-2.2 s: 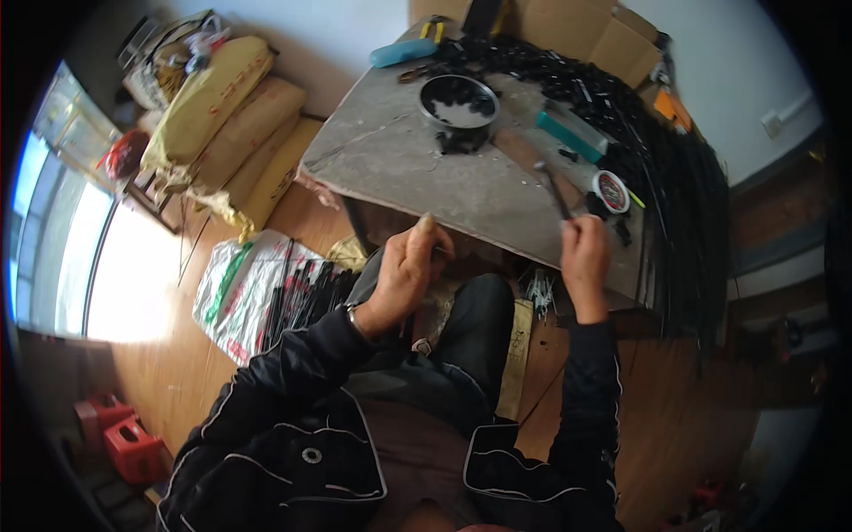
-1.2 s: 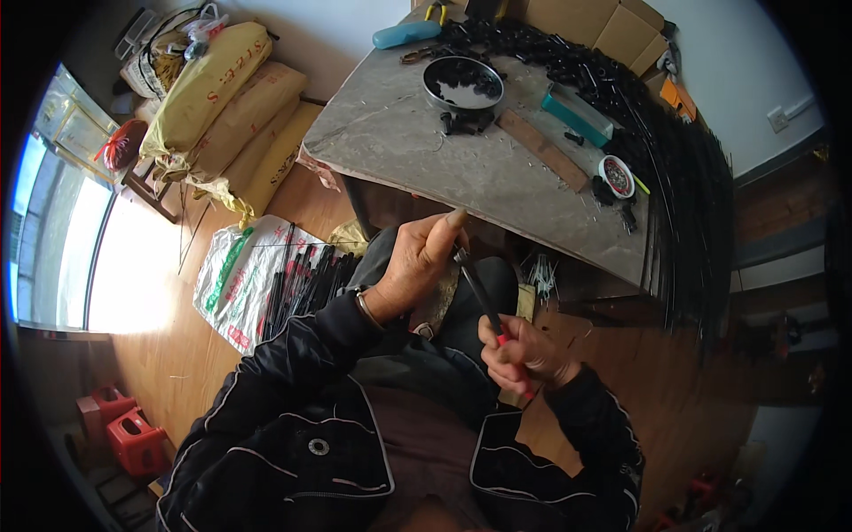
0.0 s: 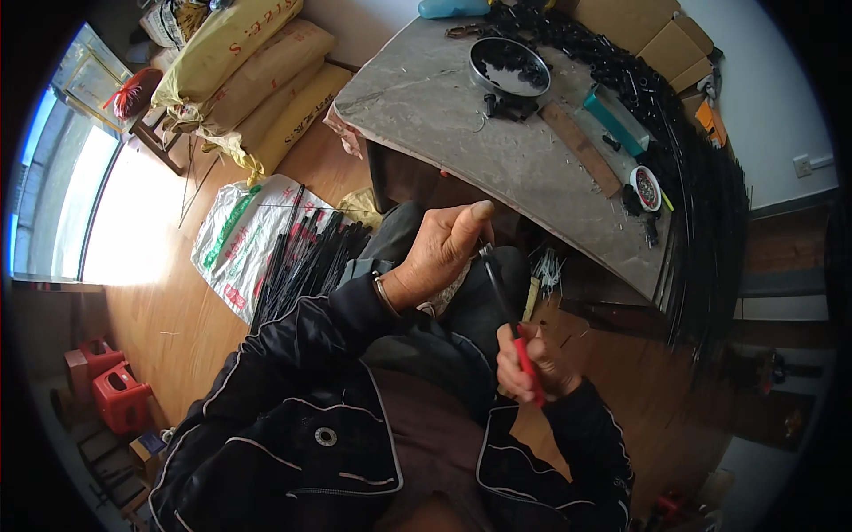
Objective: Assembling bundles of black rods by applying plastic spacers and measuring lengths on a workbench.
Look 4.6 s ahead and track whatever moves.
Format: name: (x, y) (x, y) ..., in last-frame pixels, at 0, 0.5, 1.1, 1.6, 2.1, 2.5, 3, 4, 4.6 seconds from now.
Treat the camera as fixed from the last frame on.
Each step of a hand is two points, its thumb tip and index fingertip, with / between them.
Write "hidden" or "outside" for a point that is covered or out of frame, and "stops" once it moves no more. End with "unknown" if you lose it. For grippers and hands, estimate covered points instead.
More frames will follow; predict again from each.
red-handled pincers: (509, 314) (501, 307) (499, 310) (535, 263) (636, 181) (649, 176) (650, 187) (523, 213) (507, 220)
tight bundle of black rods: hidden hidden hidden hidden (469, 228) (477, 232) (469, 268) (462, 230) (433, 224)
left hand: (482, 203)/(484, 245) (482, 202)/(486, 249) (492, 202)/(490, 255) (466, 181)/(489, 228) (468, 183)/(489, 227) (485, 186)/(502, 236) (488, 202)/(518, 231) (453, 217)/(475, 199) (417, 200)/(450, 187)
right hand: (528, 344)/(513, 354) (502, 316)/(489, 326) (497, 312)/(488, 338) (550, 262)/(555, 248) (637, 182)/(644, 183) (651, 177)/(654, 178) (642, 177)/(636, 184) (486, 195)/(482, 206) (453, 205)/(446, 217)

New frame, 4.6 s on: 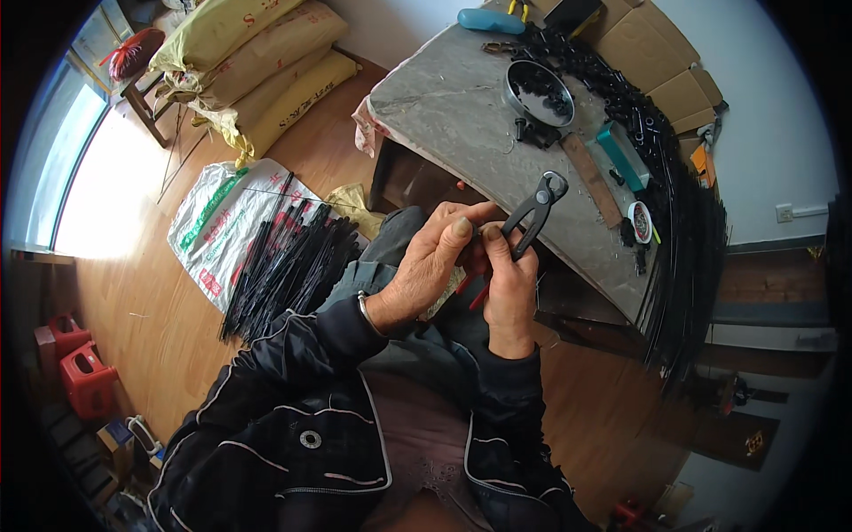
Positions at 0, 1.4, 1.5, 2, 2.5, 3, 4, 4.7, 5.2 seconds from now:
red-handled pincers: (514, 237) (505, 325) (506, 326) (514, 325) (531, 320) (561, 242) (580, 233) stops
tight bundle of black rods: (473, 242) (482, 258) (483, 259) (491, 267) (499, 265) (435, 174) hidden hidden hidden
fanned bundle of black rods: hidden hidden hidden hidden hidden hidden hidden (685, 232) (745, 217)
left hand: (465, 218)/(490, 207) (492, 207)/(500, 262) (492, 208)/(500, 262) (499, 222)/(500, 273) (508, 218)/(507, 267) (344, 8)/(382, 33) (327, 210)/(318, 196) (348, 211)/(345, 207) (364, 226)/(363, 222)
right hand: (492, 226)/(482, 236) (494, 332)/(472, 315) (495, 334)/(472, 317) (494, 327)/(490, 335) (515, 330)/(512, 331) (544, 243)/(563, 239) (671, 252)/(677, 257) (689, 250)/(691, 252) (745, 235)/(746, 241)

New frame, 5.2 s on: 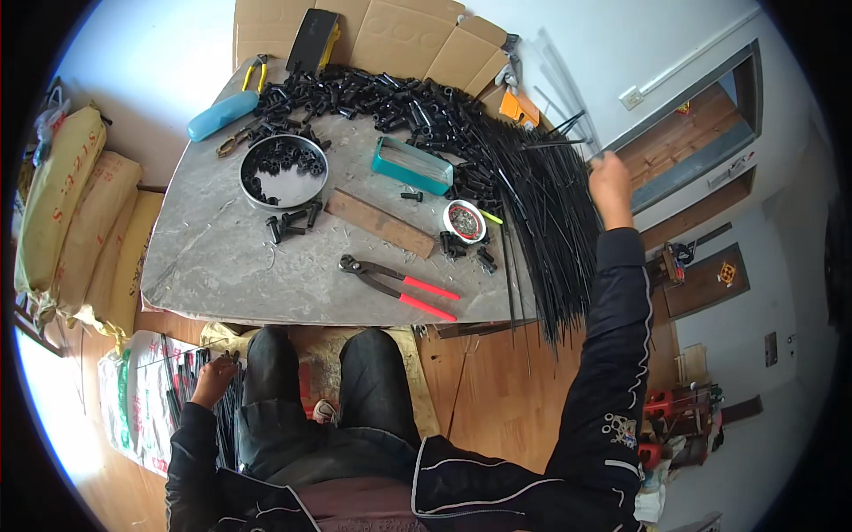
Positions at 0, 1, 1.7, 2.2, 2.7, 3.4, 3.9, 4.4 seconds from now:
fanned bundle of black rods: (583, 140) (313, 275) (401, 204) (453, 195) (443, 183) (432, 191) (455, 195) (490, 219)
left hand: (232, 369)/(230, 364) (299, 195)/(337, 238) (418, 113)/(448, 188) (478, 148)/(487, 170) (472, 133)/(478, 145) (439, 135)/(457, 171) (484, 178)/(491, 161) (327, 301)/(336, 267)
right hand: (592, 158)/(598, 161) (523, 235)/(536, 231) (578, 213)/(579, 218) (579, 227)/(574, 227) (464, 292)/(451, 289) (568, 215)/(555, 195) (517, 343)/(536, 291) (480, 263)/(455, 261)

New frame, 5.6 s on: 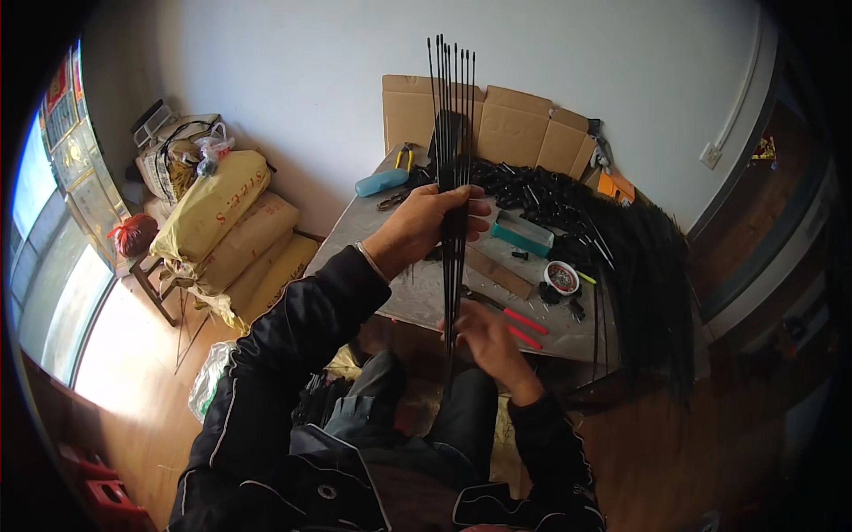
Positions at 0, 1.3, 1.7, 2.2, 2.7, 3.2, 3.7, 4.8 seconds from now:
fanned bundle of black rods: (454, 219) (486, 230) (497, 234) (455, 277) (484, 292) (477, 287) (485, 279) (483, 279)
left hand: (461, 183)/(476, 193) (498, 230)/(510, 231) (505, 232)/(520, 236) (474, 300)/(487, 305) (464, 360)/(475, 359) (487, 270)/(495, 255) (507, 282)/(513, 271) (504, 275)/(512, 273)
right hand: (463, 311)/(454, 301) (668, 250)/(662, 244) (588, 246)/(604, 211) (500, 249)/(498, 220) (491, 264)/(475, 253) (478, 285)/(465, 281) (522, 235)/(524, 230) (540, 207)/(540, 212)

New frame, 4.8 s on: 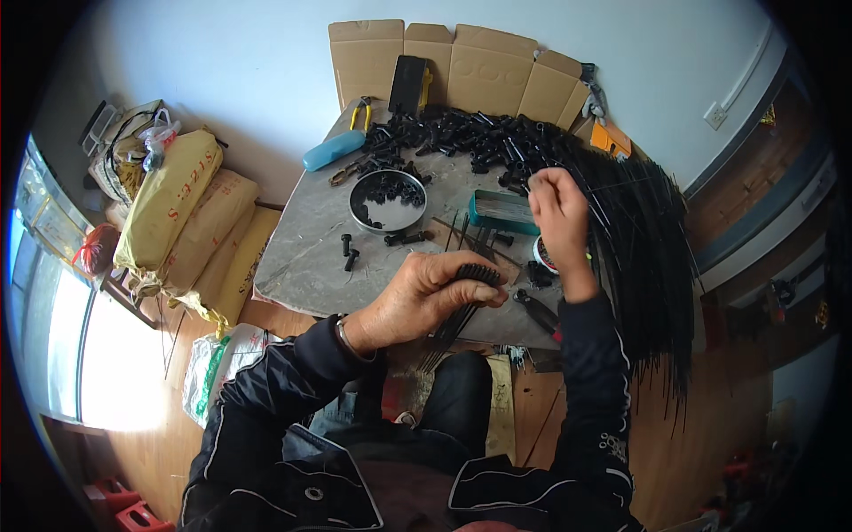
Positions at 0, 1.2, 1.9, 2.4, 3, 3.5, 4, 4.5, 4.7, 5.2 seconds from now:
fanned bundle of black rods: (462, 293) (467, 298) (481, 302) (473, 303) (461, 301) (467, 298) (472, 306) (461, 316) (450, 324) (457, 310)
thin metal wire: (527, 188) (515, 280) (519, 286) (505, 283) (489, 281) (491, 282) hidden hidden hidden (528, 353)
left hand: (489, 289)/(499, 281) (492, 286)/(503, 278) (504, 302)/(514, 291) (488, 316)/(503, 278) (477, 318)/(484, 283) (477, 321)/(480, 290) (487, 339)/(488, 318) (463, 341)/(472, 276) (460, 359)/(471, 297) (461, 369)/(473, 306)
right hand: (533, 179)/(531, 185) (525, 284)/(520, 274) (528, 284)/(530, 274) (500, 295)/(520, 279) (484, 288)/(504, 280) (479, 288)/(508, 281) (469, 280)/(485, 276) (500, 253)/(510, 252) (501, 270)/(499, 271) (457, 215)/(461, 215)

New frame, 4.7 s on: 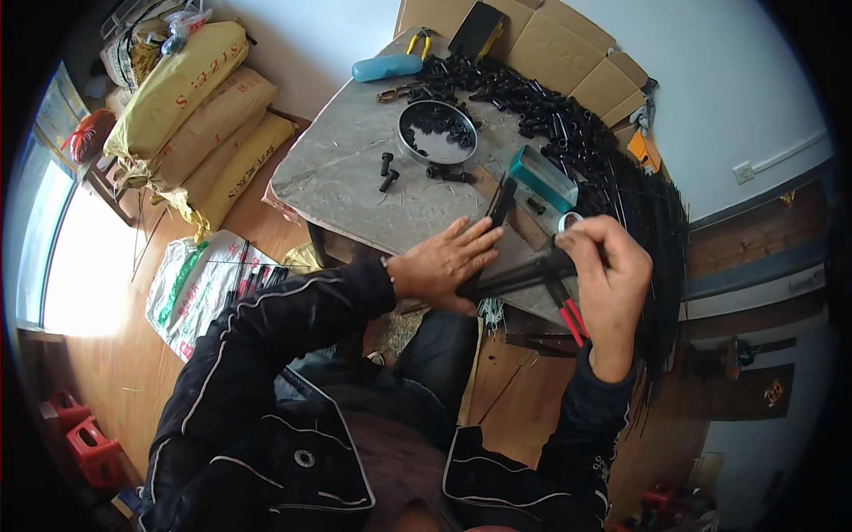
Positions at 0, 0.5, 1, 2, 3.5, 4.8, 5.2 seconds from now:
fanned bundle of black rods: (485, 273) (480, 260) (486, 260) (488, 255) (477, 251) (487, 250) (489, 250)
thin metal wire: hidden (542, 321) (546, 310) (553, 289) (477, 277) (523, 282) (527, 277)
left hand: (471, 311)/(497, 251) (471, 321)/(497, 261) (476, 324)/(502, 263) (469, 327)/(497, 262) (457, 329)/(488, 261) (466, 329)/(494, 264) (467, 329)/(496, 263)
right hand: (572, 234)/(570, 235) (503, 167)/(504, 168) (530, 185)/(529, 179) (544, 174)/(547, 175) (540, 216)/(538, 208) (528, 202)/(529, 194) (541, 214)/(541, 209)

